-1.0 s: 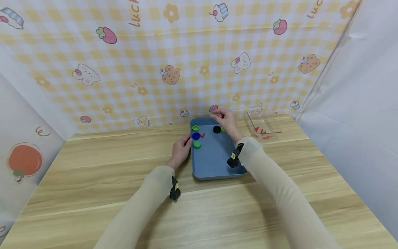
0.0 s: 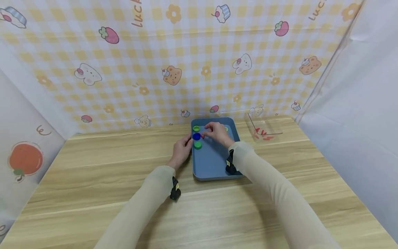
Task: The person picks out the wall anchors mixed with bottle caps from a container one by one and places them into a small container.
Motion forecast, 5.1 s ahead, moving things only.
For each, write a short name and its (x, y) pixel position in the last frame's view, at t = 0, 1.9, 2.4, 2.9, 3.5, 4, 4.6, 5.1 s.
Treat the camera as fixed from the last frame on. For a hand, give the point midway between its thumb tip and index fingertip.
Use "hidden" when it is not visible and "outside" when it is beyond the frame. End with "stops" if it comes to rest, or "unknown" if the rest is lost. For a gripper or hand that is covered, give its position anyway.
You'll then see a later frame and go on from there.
red wall anchor: (204, 136) (204, 136) (205, 136) (206, 133) (208, 127) (215, 121) (238, 115) (258, 120)
right hand: (201, 131) (200, 137) (201, 138) (203, 135) (205, 128) (214, 121) (237, 115) (257, 120)

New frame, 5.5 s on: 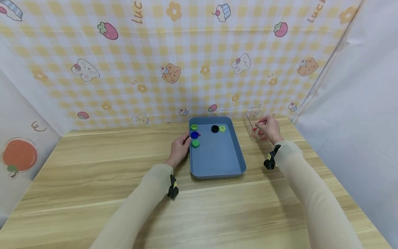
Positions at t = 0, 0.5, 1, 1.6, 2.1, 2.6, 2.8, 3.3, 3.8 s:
right hand: (257, 123) (256, 125) (243, 113) (213, 116) (201, 127) (198, 132) stops

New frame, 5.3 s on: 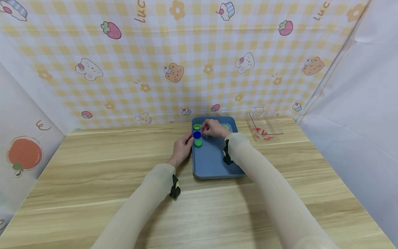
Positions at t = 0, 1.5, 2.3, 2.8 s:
red wall anchor: (203, 131) (240, 112) (262, 121) hidden
right hand: (200, 132) (239, 111) (262, 121) unknown

